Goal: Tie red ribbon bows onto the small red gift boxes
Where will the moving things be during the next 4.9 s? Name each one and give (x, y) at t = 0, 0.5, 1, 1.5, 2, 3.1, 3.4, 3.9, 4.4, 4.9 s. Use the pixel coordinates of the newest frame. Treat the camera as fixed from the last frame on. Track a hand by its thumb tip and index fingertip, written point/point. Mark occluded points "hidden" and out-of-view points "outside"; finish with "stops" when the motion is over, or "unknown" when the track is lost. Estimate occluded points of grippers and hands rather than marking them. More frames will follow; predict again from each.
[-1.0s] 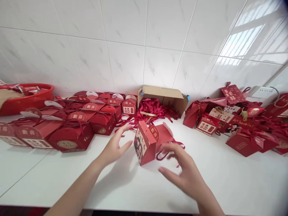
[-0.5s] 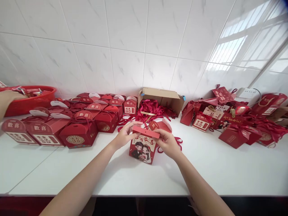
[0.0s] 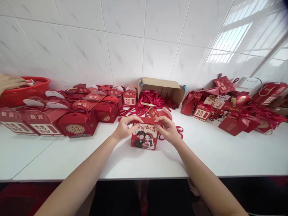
red gift box with cartoon wedding couple: (144, 134) (145, 135) (145, 136) (145, 138) (145, 138) (146, 123) stops
gold handle strap: (147, 106) (147, 106) (147, 106) (147, 106) (147, 104) (165, 92) (155, 94) (165, 88) (167, 89) (158, 108)
left hand: (139, 125)/(141, 124) (137, 120)/(133, 126) (145, 124)/(144, 124) (144, 125)/(143, 128) (143, 125)/(144, 125) (170, 97)/(169, 95) (160, 98)/(162, 95) (163, 94)/(166, 94) (163, 97)/(165, 97) (163, 99)/(165, 105)
right hand: (156, 126)/(155, 124) (158, 124)/(156, 126) (161, 109)/(159, 111) (170, 100)/(169, 101) (153, 105)/(153, 105) (174, 93)/(168, 94) (176, 90)/(168, 93) (169, 98)/(169, 90) (168, 99)/(169, 91) (169, 107)/(165, 108)

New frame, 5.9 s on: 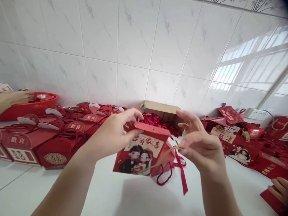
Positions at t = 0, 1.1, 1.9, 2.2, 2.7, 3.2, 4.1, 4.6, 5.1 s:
red gift box with cartoon wedding couple: (142, 150) (154, 142) (165, 143) (173, 138) (177, 135) (173, 142) (177, 142) (174, 138) (172, 134)
gold handle strap: (161, 160) (143, 158) (160, 137) (167, 132) (166, 136) (145, 119) (153, 150) (160, 158) (160, 153)
left hand: (140, 129)/(144, 123) (149, 117)/(144, 116) (163, 138)/(161, 126) (166, 140)/(156, 118) (165, 146)/(158, 137) (130, 110)/(127, 103) (165, 144)/(172, 139) (161, 156)/(175, 146) (162, 147)/(177, 148)
right hand: (177, 146)/(180, 149) (160, 138)/(161, 139) (169, 133)/(179, 121) (179, 125)/(189, 125) (186, 122)/(197, 124) (176, 135)/(188, 133) (173, 149)/(183, 148) (177, 150)/(193, 151) (175, 148)/(192, 154)

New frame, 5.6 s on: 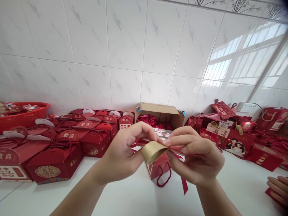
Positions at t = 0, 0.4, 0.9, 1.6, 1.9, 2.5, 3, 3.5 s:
red gift box with cartoon wedding couple: (160, 139) (163, 145) (168, 151) (165, 151) (164, 152) (169, 159) (168, 161) (161, 163)
gold handle strap: (153, 152) (153, 156) (155, 152) (146, 165) (147, 167) (150, 165) (154, 158) (152, 148)
left hand: (155, 151)/(160, 144) (152, 153)/(173, 145) (154, 153)/(172, 148) (159, 161)/(163, 161) (161, 163)/(163, 162) (158, 168)/(160, 164) (159, 171)/(156, 160) (151, 165)/(149, 152)
right hand: (169, 151)/(185, 162) (170, 152)/(188, 164) (172, 152)/(188, 161) (165, 158)/(182, 170) (165, 157)/(183, 169) (165, 161)/(177, 166) (165, 163)/(176, 161) (158, 158)/(154, 144)

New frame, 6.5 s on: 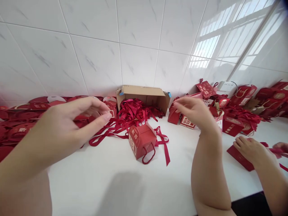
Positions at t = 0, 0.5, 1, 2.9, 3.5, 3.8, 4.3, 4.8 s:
small red gift box with cord handle: (143, 140) (131, 152) (123, 165) (126, 169) (124, 159) stops
long red satin ribbon: hidden hidden hidden (173, 154) (167, 163) stops
right hand: (175, 104)/(173, 105) (136, 121)/(139, 132) unknown

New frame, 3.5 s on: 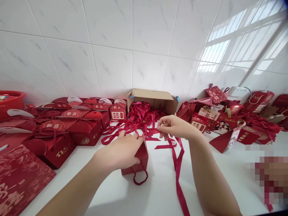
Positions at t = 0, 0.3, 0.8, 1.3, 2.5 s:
long red satin ribbon: (179, 165) (180, 165) (180, 166) (180, 166) (172, 175)
left hand: (135, 158)/(142, 148) (138, 155)/(135, 152) (138, 146)/(133, 149) (137, 145)/(132, 148) (136, 140)/(129, 131)
right hand: (158, 130)/(160, 132) (155, 134)/(157, 135) (156, 134)/(158, 137) (157, 135)/(158, 137) (151, 124)/(150, 125)

